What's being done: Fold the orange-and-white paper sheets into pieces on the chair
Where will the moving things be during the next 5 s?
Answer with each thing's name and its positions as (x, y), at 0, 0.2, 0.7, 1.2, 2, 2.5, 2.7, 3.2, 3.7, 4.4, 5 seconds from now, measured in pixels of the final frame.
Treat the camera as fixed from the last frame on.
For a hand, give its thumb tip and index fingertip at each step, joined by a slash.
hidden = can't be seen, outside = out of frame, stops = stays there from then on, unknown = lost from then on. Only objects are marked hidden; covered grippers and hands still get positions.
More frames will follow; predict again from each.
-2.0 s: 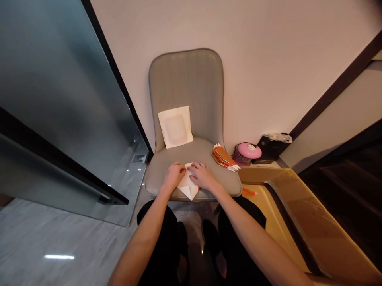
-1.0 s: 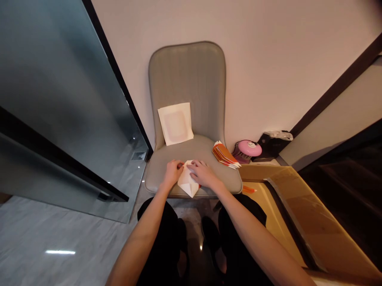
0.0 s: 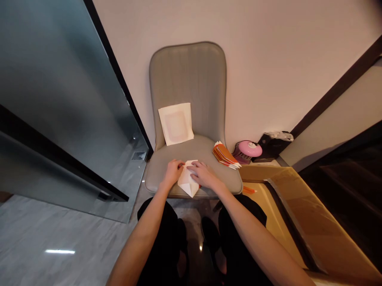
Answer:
right hand: (192, 174)/(187, 168) (192, 174)/(187, 169) (192, 174)/(187, 170) (192, 173)/(187, 168) (192, 173)/(187, 168) (192, 172)/(187, 166) (192, 173)/(187, 167) (192, 172)/(187, 164) (191, 173)/(188, 166) (189, 169)/(186, 163) (189, 165)/(187, 163)

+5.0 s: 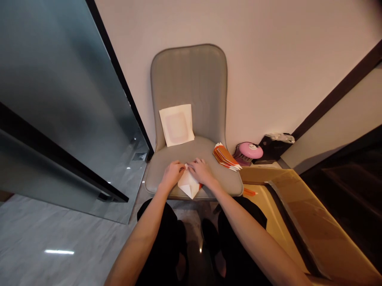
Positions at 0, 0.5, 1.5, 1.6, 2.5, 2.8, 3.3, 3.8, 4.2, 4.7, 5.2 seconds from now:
left hand: (183, 169)/(186, 171) (183, 170)/(187, 172) (182, 174)/(179, 177) (183, 173)/(180, 176) (189, 169)/(190, 165) (189, 169)/(191, 164) (189, 169)/(191, 163) (190, 171)/(192, 164) (194, 174)/(195, 167) (194, 173)/(195, 174) (197, 180)/(194, 165)
right hand: (189, 167)/(187, 164) (188, 168)/(187, 163) (188, 167)/(187, 165) (188, 167)/(188, 165) (196, 165)/(198, 160) (195, 165)/(196, 161) (196, 164)/(196, 160) (196, 163)/(195, 157) (198, 167)/(196, 166) stops

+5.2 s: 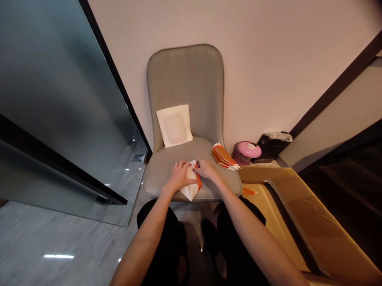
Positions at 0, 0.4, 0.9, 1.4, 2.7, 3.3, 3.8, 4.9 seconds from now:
left hand: (196, 181)/(192, 166) (189, 171)/(191, 173) (189, 172)/(192, 169) stops
right hand: (195, 170)/(194, 166) (195, 169)/(195, 163) (196, 168)/(195, 161) (193, 166)/(193, 165) (191, 169)/(187, 167) stops

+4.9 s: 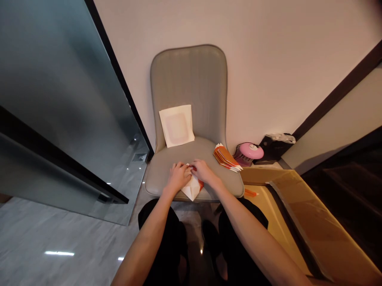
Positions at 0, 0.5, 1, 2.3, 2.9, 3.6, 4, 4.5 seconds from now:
orange-and-white folded paper sheet: (192, 182) (192, 182) (192, 183) (192, 183) (192, 182) (191, 181) (191, 179) (185, 187)
left hand: (190, 174)/(189, 166) (190, 175)/(189, 166) (190, 174)/(190, 166) (192, 174)/(190, 167) (192, 173)/(190, 166) (190, 170)/(188, 163) (185, 175)/(184, 173) (189, 198)/(182, 191)

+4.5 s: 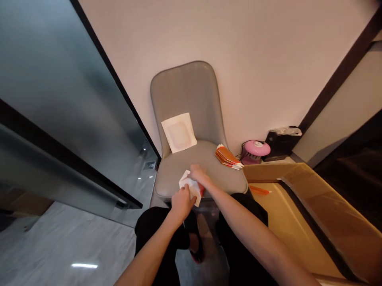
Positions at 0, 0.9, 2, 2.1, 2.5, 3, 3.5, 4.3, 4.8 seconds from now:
orange-and-white folded paper sheet: (192, 188) (193, 182) (191, 177) (191, 178) (191, 180) (192, 183) (192, 185) (192, 181) (192, 180)
left hand: (195, 197)/(189, 192) (182, 186)/(186, 186) (178, 184)/(181, 185) (177, 185)/(179, 185) (181, 189)/(183, 185) (183, 192)/(187, 186) (183, 192)/(187, 189) (180, 184)/(182, 188) (178, 183)/(177, 188)
right hand: (190, 176)/(191, 172) (206, 179)/(199, 179) (203, 181)/(199, 177) (202, 179)/(199, 177) (202, 178)/(200, 178) (203, 185)/(199, 183) (205, 188)/(200, 186) (206, 181)/(205, 183) (206, 180)/(208, 184)

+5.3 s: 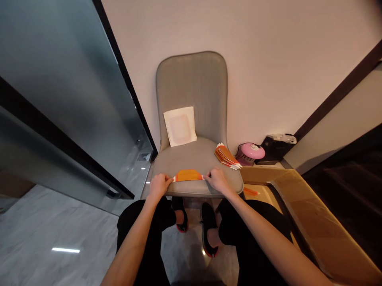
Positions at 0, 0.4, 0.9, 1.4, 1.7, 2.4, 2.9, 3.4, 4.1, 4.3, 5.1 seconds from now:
orange-and-white folded paper sheet: (189, 176) (187, 175) (185, 175) (186, 175) (185, 176) (187, 175) (188, 176) (187, 175) (187, 157) (197, 154) (196, 155)
left hand: (171, 180)/(169, 184) (168, 181)/(169, 181) (179, 181)/(179, 173) (179, 181)/(181, 177) (178, 182)/(182, 179) (184, 194)/(180, 181) (185, 192)/(179, 177) (180, 178)/(179, 175) (190, 159)/(188, 160) (200, 155)/(197, 157) (195, 142)/(194, 143)
right hand: (204, 176)/(207, 179) (204, 176)/(199, 171) (192, 182)/(188, 177) (192, 179)/(187, 176) (192, 181)/(186, 176) (199, 196)/(196, 175) (202, 197)/(197, 177) (193, 181)/(193, 173) (194, 155)/(196, 153) (194, 153)/(193, 156) (195, 151)/(196, 158)

